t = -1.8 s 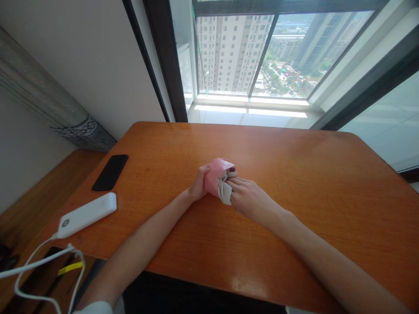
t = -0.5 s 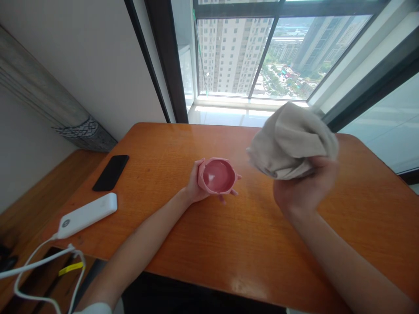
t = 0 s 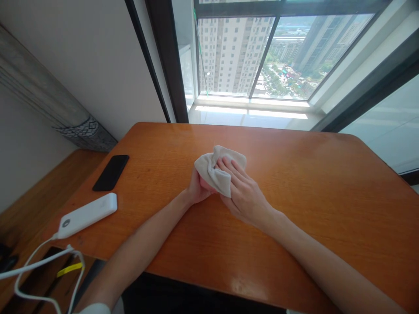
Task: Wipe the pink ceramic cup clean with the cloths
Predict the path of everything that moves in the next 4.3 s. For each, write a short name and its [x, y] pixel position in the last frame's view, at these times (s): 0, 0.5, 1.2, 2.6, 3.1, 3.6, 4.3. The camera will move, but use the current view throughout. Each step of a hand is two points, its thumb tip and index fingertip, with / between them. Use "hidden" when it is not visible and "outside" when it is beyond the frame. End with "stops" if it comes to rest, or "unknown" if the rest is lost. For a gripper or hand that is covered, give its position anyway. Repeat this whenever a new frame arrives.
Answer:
pink ceramic cup: [209, 184] [215, 174] [213, 179] [211, 168] [215, 190] [221, 192] [226, 191]
light grey cloth: [219, 168] [229, 175] [238, 186] [254, 155] [215, 176] [230, 177] [234, 177]
left hand: [202, 159]/[221, 162] [206, 165]/[223, 160] [209, 194]/[210, 156] [196, 161]/[210, 151] [215, 169]/[222, 166] [220, 176]/[227, 173] [232, 188]/[228, 171]
right hand: [220, 190]/[209, 168] [217, 190]/[215, 196] [237, 162]/[222, 173] [261, 151]/[262, 144] [229, 192]/[221, 170] [231, 178]/[229, 162] [232, 183]/[241, 163]

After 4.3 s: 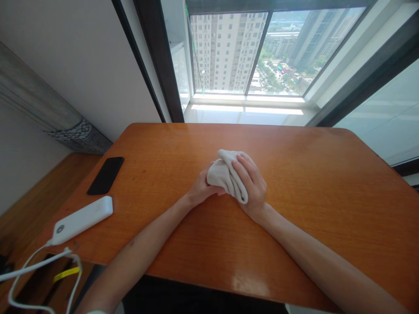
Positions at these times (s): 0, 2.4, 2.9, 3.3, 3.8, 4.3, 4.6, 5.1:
pink ceramic cup: [221, 190] hidden hidden hidden hidden [206, 171] [214, 170] [211, 173]
light grey cloth: [228, 176] [220, 177] [217, 178] [217, 178] [211, 181] [229, 176] [268, 155] [229, 172]
left hand: [227, 187]/[223, 170] [216, 168]/[215, 163] [213, 168]/[209, 161] unknown
right hand: [227, 182]/[235, 162] [224, 184]/[237, 166] [222, 184]/[224, 168] [223, 185]/[228, 170] [211, 199]/[220, 168] [234, 177]/[230, 158] [253, 159]/[267, 141] [218, 186]/[214, 167]

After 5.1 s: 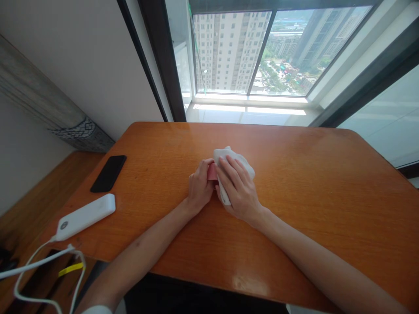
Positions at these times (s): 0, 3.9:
light grey cloth: [231, 171] [214, 168]
left hand: [212, 172]/[215, 164] [223, 167]/[218, 166]
right hand: [220, 185]/[217, 166] [220, 189]/[208, 177]

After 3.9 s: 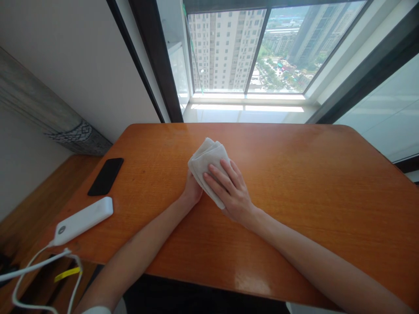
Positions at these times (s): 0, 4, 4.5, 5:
light grey cloth: [209, 168] [202, 174] [204, 173] [217, 165]
right hand: [216, 189]/[203, 178] [214, 201]/[197, 175] [213, 201]/[195, 177] [220, 183]/[215, 161]

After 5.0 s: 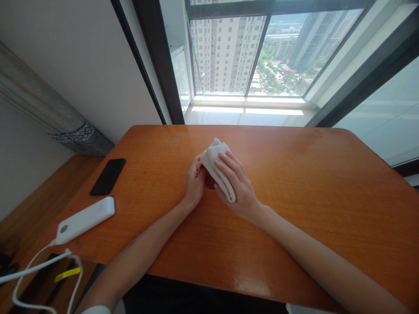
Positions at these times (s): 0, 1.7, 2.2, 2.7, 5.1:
light grey cloth: [218, 167] [230, 172] [226, 170] [230, 172] [217, 174]
right hand: [220, 185]/[216, 162] [231, 181]/[230, 159] [229, 179]/[227, 157] [227, 180]/[226, 168] [222, 191]/[216, 170]

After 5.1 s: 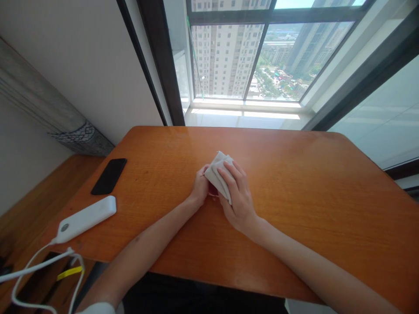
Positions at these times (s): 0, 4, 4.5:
light grey cloth: [220, 174] [213, 166] [212, 165]
right hand: [224, 190]/[219, 170] [218, 173]/[208, 159] [218, 174]/[207, 159]

